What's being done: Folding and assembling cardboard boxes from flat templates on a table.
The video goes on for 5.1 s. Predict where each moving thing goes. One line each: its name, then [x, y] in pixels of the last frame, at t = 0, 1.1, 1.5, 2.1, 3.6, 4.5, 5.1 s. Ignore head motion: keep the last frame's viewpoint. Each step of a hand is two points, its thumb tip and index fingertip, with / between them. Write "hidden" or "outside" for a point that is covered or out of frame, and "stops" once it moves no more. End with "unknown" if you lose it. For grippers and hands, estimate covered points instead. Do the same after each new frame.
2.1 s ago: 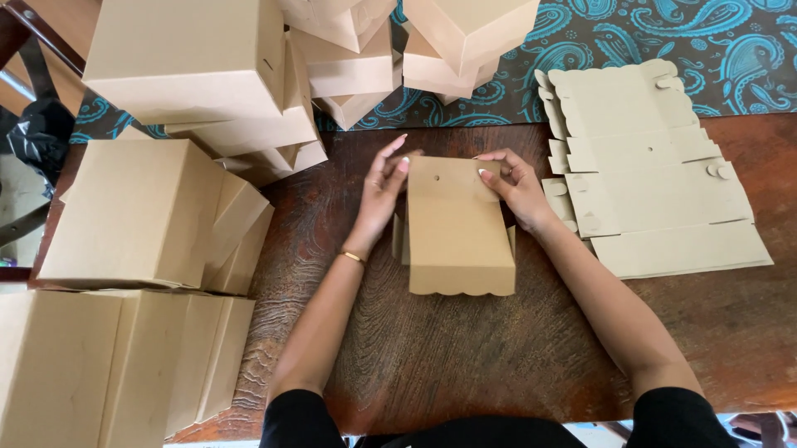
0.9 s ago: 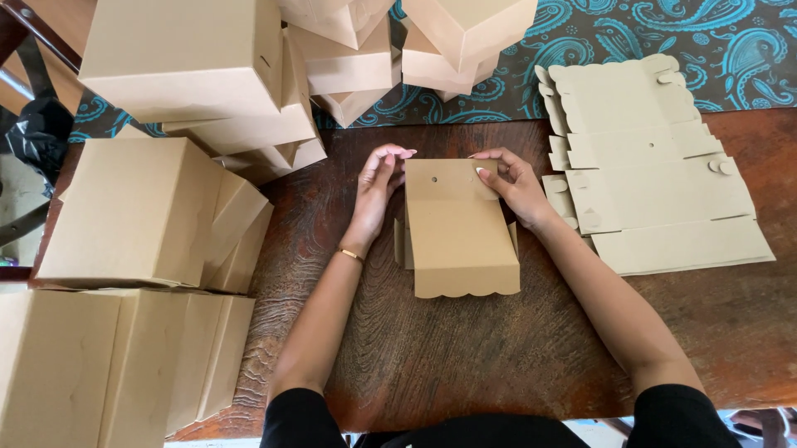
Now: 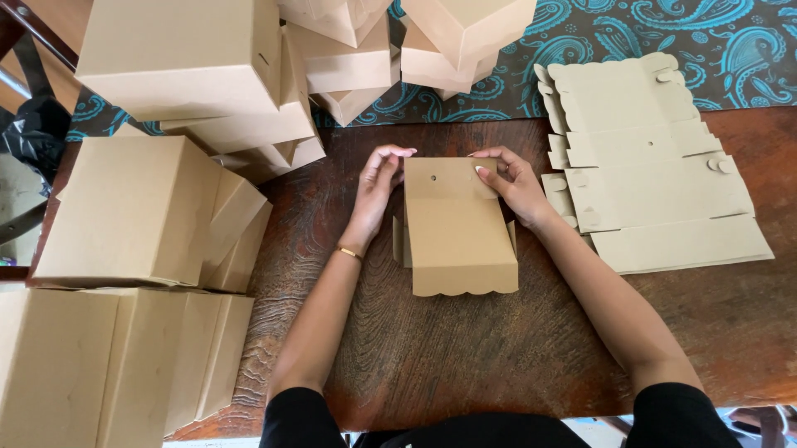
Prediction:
brown cardboard box template with scalloped edge: [458, 225] [460, 206] [466, 211] [452, 167] [435, 277] [457, 267] [471, 265]
left hand: [394, 153]/[402, 151] [412, 165]/[412, 133] [415, 165]/[415, 150] [426, 168]/[424, 165] [488, 419]/[429, 331] [450, 356]/[457, 329] [464, 382]/[473, 366]
right hand: [479, 169]/[476, 153] [493, 158]/[489, 147] [504, 172]/[476, 152] [489, 158]/[480, 165] [540, 297]/[504, 285] [510, 342]/[495, 333] [515, 366]/[512, 370]

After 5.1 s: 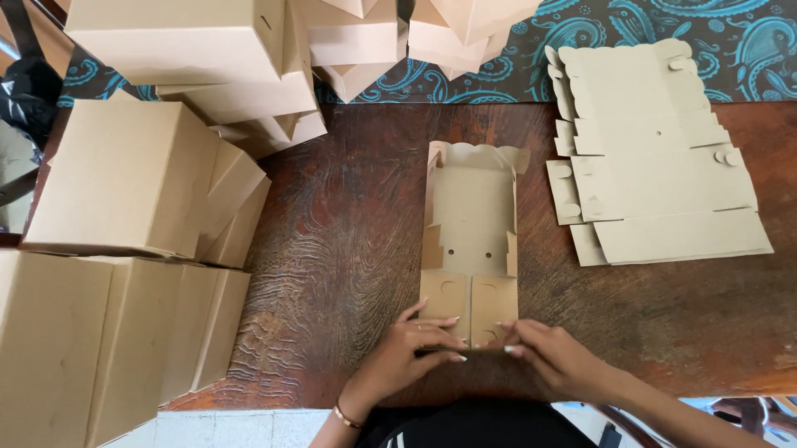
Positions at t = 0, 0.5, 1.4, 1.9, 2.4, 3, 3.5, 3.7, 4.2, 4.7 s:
brown cardboard box template with scalloped edge: [471, 249] [468, 254] [463, 248] [462, 248] [462, 251] [454, 242] [476, 229] [477, 227] [465, 220] [466, 213]
left hand: [458, 365]/[469, 349] [454, 370]/[460, 352] [443, 329]/[459, 295] [445, 330]/[462, 297] [460, 329]/[472, 289] [455, 126]/[456, 85] [438, 105]/[458, 79] [459, 117]/[479, 66] [499, 113]/[466, 59] [508, 125]/[514, 88]
right hand: [510, 351]/[506, 355] [502, 371]/[486, 360] [477, 389]/[464, 318] [476, 402]/[463, 327] [515, 262]/[524, 214] [479, 152]/[474, 127] [514, 130]/[513, 123] [532, 126]/[535, 122] [531, 126]/[535, 126] [545, 131]/[544, 129]

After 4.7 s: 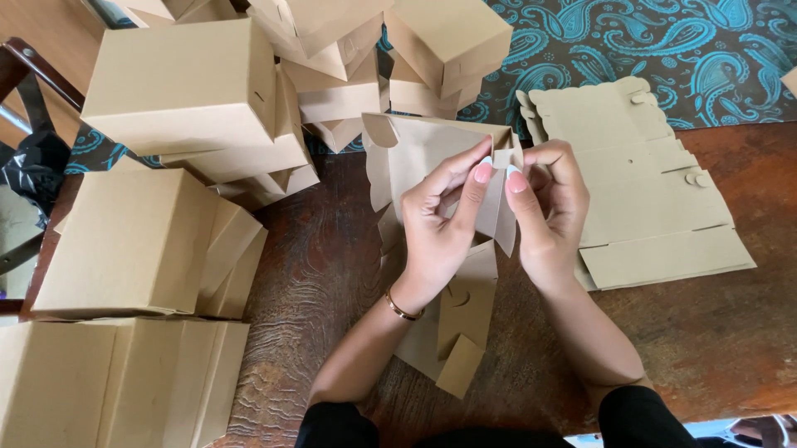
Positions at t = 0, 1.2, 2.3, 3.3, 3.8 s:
brown cardboard box template with scalloped edge: [455, 249] [438, 180] [511, 204] [507, 214] [514, 214]
left hand: [484, 170]/[486, 138] [540, 212]/[533, 152] [460, 168]/[439, 156] [493, 188]/[494, 166] [508, 200]/[505, 177]
right hand: [518, 172]/[517, 169] [532, 157]/[541, 123] [619, 110]/[619, 81] [532, 168]/[531, 152] [539, 179]/[546, 165]

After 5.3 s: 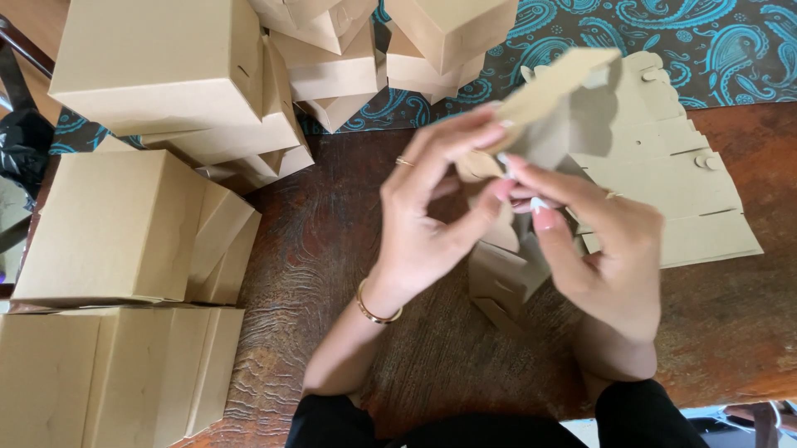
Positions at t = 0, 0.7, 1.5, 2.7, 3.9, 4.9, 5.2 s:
brown cardboard box template with scalloped edge: [523, 187] [476, 142] [497, 137] [462, 147] [453, 144] [450, 137] [447, 135]
left hand: [501, 177]/[493, 129] [313, 123]/[325, 85] [494, 206]/[411, 74] [518, 192]/[493, 107] [454, 174]/[489, 107] [486, 157]/[491, 104] [491, 158]/[491, 101]
right hand: [544, 199]/[527, 163] [567, 196]/[591, 92] [562, 198]/[584, 105] [546, 142]/[556, 160] [541, 129]/[550, 153] [519, 144]/[529, 160] [526, 143]/[523, 159]

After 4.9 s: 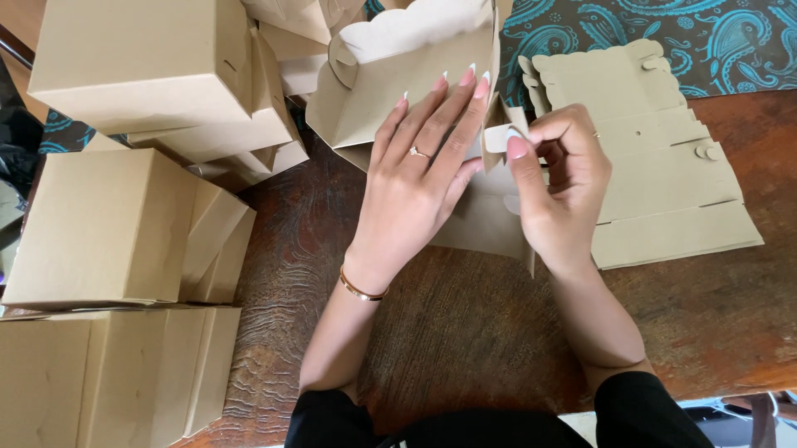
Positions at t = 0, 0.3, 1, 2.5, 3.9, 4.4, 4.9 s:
brown cardboard box template with scalloped edge: [442, 131] [439, 129] [436, 123] [563, 100] [599, 100] [579, 114] [562, 115]
left hand: [480, 151]/[484, 96] [485, 151]/[483, 93] [478, 152]/[507, 120] [503, 226]/[503, 206] [380, 177]/[419, 218] [453, 167]/[406, 188] [484, 190]/[387, 108]
right hand: [513, 137]/[524, 154] [520, 136]/[517, 153] [508, 185]/[531, 129] [618, 120]/[702, 75] [703, 117]/[772, 70] [699, 125]/[739, 88] [675, 114]/[691, 69]

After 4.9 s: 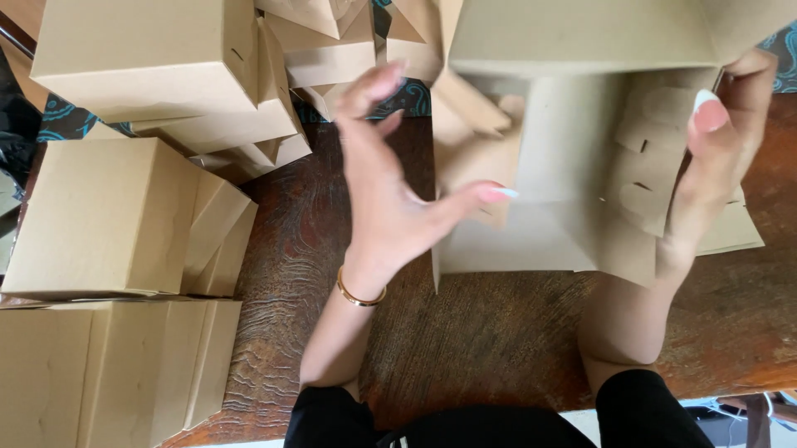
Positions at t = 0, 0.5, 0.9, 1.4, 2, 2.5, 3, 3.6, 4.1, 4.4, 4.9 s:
brown cardboard box template with scalloped edge: [573, 112] [492, 99] [543, 116] [517, 128] [513, 110] [525, 108] [522, 109] [524, 109] [518, 105] [522, 97] [460, 78]
left hand: [493, 186]/[397, 101] [487, 163]/[401, 59] [495, 218]/[519, 100] [494, 184]/[473, 126] [484, 135]/[480, 129] [480, 134]/[486, 119] [488, 138]/[488, 119] [483, 134]/[482, 114] [484, 139]/[464, 108] [486, 142]/[467, 81] [413, 104]/[385, 75]
right hand: [689, 113]/[704, 68] [596, 117]/[603, 101] [579, 97]/[587, 141] [550, 109]/[536, 135] [509, 123]/[515, 94] [508, 134]/[514, 100] [512, 134]/[515, 105] [503, 134]/[509, 109] [495, 144]/[508, 112] [489, 154]/[486, 122] [452, 218]/[461, 137]

